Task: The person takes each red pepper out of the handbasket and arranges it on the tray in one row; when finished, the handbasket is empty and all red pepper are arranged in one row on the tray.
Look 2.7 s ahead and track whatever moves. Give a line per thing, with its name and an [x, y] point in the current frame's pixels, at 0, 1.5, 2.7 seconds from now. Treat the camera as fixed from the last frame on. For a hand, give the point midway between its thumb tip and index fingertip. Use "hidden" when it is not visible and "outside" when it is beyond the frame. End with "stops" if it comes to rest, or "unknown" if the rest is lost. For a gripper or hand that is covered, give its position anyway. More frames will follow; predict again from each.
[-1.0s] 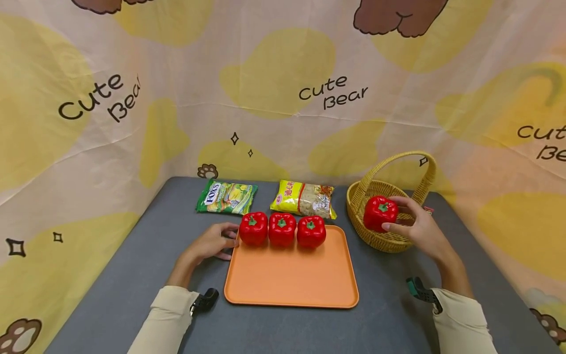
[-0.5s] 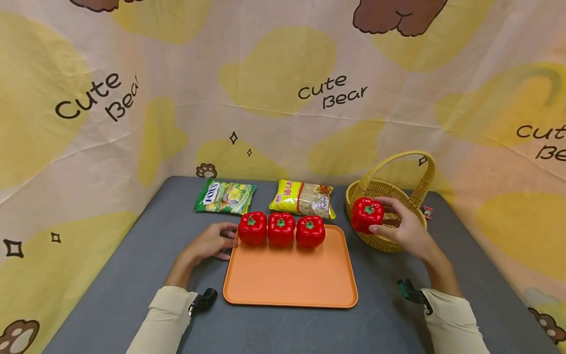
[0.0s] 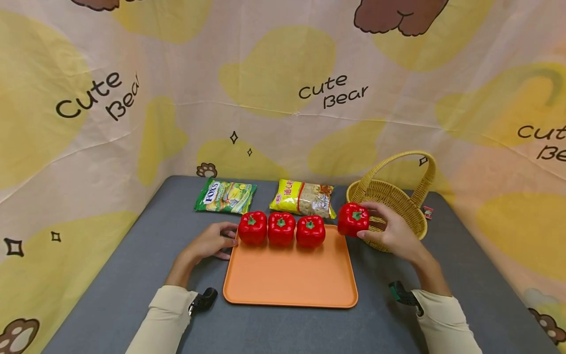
red bell pepper: [353, 220] [339, 231] [339, 230]
right hand: [355, 219] [341, 229] [340, 228]

